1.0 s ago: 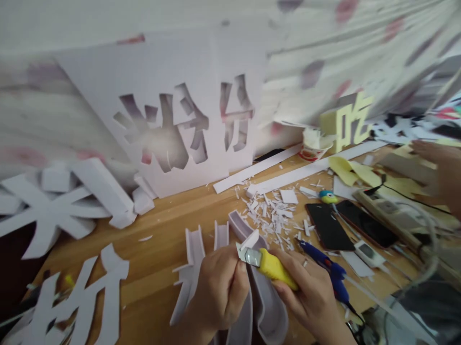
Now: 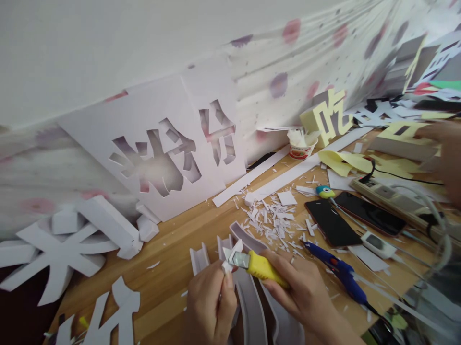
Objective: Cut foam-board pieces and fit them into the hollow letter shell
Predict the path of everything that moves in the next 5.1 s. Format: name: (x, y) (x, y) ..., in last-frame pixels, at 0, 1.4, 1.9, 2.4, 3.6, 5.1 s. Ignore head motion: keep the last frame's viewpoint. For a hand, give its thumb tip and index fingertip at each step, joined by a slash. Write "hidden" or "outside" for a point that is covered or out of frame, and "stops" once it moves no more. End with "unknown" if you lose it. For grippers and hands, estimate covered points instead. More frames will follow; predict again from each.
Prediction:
yellow utility knife: (259, 266) (274, 244) (247, 265) (257, 270) (241, 310) (265, 289)
small white foam-board piece: (233, 255) (215, 276) (227, 272) (222, 275) (204, 283) (226, 295)
left hand: (219, 277)/(232, 304) (199, 291)/(214, 336) (220, 273)/(224, 275) (216, 269)/(223, 303) (201, 272)/(201, 310) (221, 281)/(224, 329)
right hand: (266, 270)/(261, 253) (266, 258)/(259, 255) (231, 287)/(239, 292) (245, 289)/(243, 289) (253, 327)/(231, 288) (273, 297)/(254, 264)

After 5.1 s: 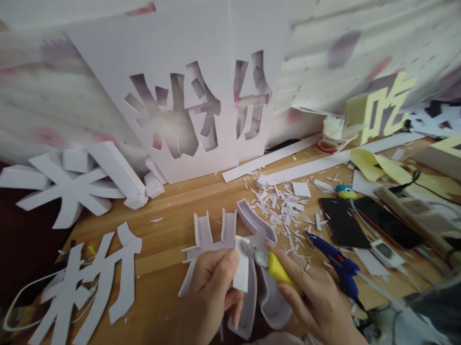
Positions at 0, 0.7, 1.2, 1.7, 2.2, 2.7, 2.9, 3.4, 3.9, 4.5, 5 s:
yellow utility knife: (276, 267) (279, 253) (278, 240) (280, 274) (287, 256) (284, 271) (283, 268) (272, 258) (286, 254) (281, 257) (247, 258)
small white foam-board piece: (241, 264) (199, 265) (225, 260) (254, 259) (261, 270) (259, 265) (258, 266) (249, 261) (252, 247) (250, 268) (230, 238)
hollow white foam letter shell: (229, 247) (235, 250) (213, 243) stops
left hand: (241, 250)/(234, 292) (203, 257)/(188, 300) (225, 250)/(213, 289) (255, 250)/(249, 286) (260, 255)/(254, 295) (258, 253)/(253, 287) (258, 254)/(256, 290) (247, 252)/(244, 288) (250, 249)/(252, 277) (238, 259)/(235, 287) (221, 252)/(225, 269)
right hand: (281, 275)/(269, 242) (275, 270)/(268, 262) (268, 247)/(265, 240) (282, 283)/(264, 260) (287, 260)/(275, 243) (284, 282)/(267, 256) (285, 278)/(268, 251) (271, 259)/(263, 242) (265, 266)/(262, 272) (263, 266)/(263, 273) (247, 265)/(243, 252)

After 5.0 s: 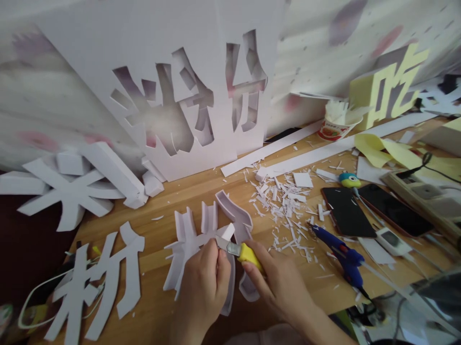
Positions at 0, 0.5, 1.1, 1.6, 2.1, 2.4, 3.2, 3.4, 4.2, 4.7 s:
yellow utility knife: (246, 254) (282, 237) (278, 250) (290, 222) (286, 232) (282, 231) (237, 243) (246, 239) (260, 241) (258, 241)
small white foam-board piece: (228, 235) (255, 232) (258, 228) (244, 242) (259, 245) (263, 264) (221, 274) (200, 243) stops
left hand: (218, 250)/(223, 267) (244, 245)/(250, 267) (243, 247)/(250, 270) (233, 253)/(238, 276) (245, 250)/(246, 278) (252, 252)/(249, 293) (207, 280)/(215, 272) (189, 255)/(196, 252) (190, 241)/(195, 245) (188, 244)/(196, 245)
right hand: (246, 261)/(242, 248) (284, 239)/(279, 227) (277, 255)/(268, 236) (286, 225)/(279, 223) (265, 236)/(263, 240) (262, 241)/(271, 252) (222, 253)/(223, 260) (230, 243)/(231, 248) (251, 246)/(252, 239) (252, 246)/(253, 241)

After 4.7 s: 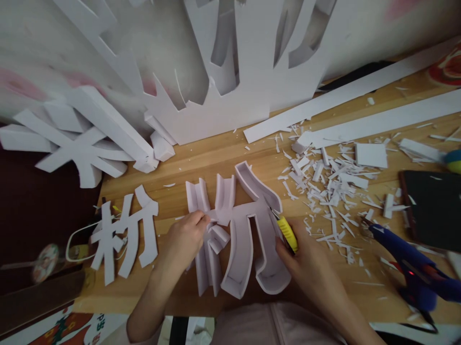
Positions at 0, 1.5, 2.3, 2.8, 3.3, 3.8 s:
yellow utility knife: (286, 232) (318, 287) (315, 285) (317, 288) (317, 290) (323, 289)
small white foam-board piece: (212, 223) (282, 248) (280, 248) (282, 250) (287, 260) (290, 266)
left hand: (200, 222)/(210, 223) (290, 266)/(268, 292) (290, 263)/(267, 292) (294, 271)/(273, 305) (298, 276)/(267, 311) (295, 282)/(266, 319)
right hand: (279, 238)/(278, 229) (326, 319)/(298, 277) (316, 310)/(297, 276) (322, 316)/(297, 281) (321, 321)/(299, 278) (324, 319)/(305, 278)

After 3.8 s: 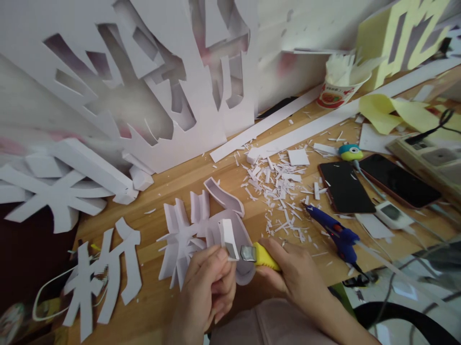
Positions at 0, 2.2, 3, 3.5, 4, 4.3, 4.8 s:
yellow utility knife: (261, 255) (249, 260) (240, 269) (244, 268) (262, 261) (246, 285) (247, 281)
small white foam-board piece: (229, 239) (204, 254) (196, 247) (196, 249) (175, 251) (197, 260) (203, 258)
left hand: (229, 246)/(216, 281) (197, 258)/(192, 297) (194, 251)/(196, 289) (200, 257)/(207, 298) (169, 267)/(170, 320) (195, 269)/(194, 306) (197, 273)/(194, 305)
right hand: (254, 269)/(257, 255) (245, 272)/(250, 266) (229, 286)/(238, 264) (235, 287)/(241, 264) (258, 269)/(255, 263) (238, 314)/(245, 281) (240, 306)/(246, 276)

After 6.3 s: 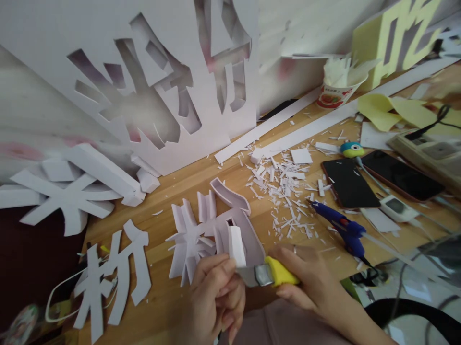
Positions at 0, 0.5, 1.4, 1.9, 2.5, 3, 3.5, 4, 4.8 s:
yellow utility knife: (276, 272) (273, 271) (266, 254) (270, 226) (245, 233) (266, 217) (263, 218) (261, 220) (259, 219)
small white foam-board piece: (237, 246) (237, 250) (231, 254) (227, 259) (232, 249) (198, 231) (198, 233) (199, 231) (197, 226)
left hand: (231, 255)/(221, 291) (232, 259)/(220, 296) (228, 268)/(213, 307) (222, 270)/(208, 306) (214, 268)/(226, 260) (190, 232)/(200, 230) (188, 233)/(199, 230) (190, 232)/(200, 231) (190, 228)/(192, 236)
right hand: (280, 295)/(270, 270) (271, 291)/(268, 269) (260, 265)/(264, 256) (260, 230)/(253, 241) (232, 239)/(234, 238) (250, 223)/(261, 218) unknown

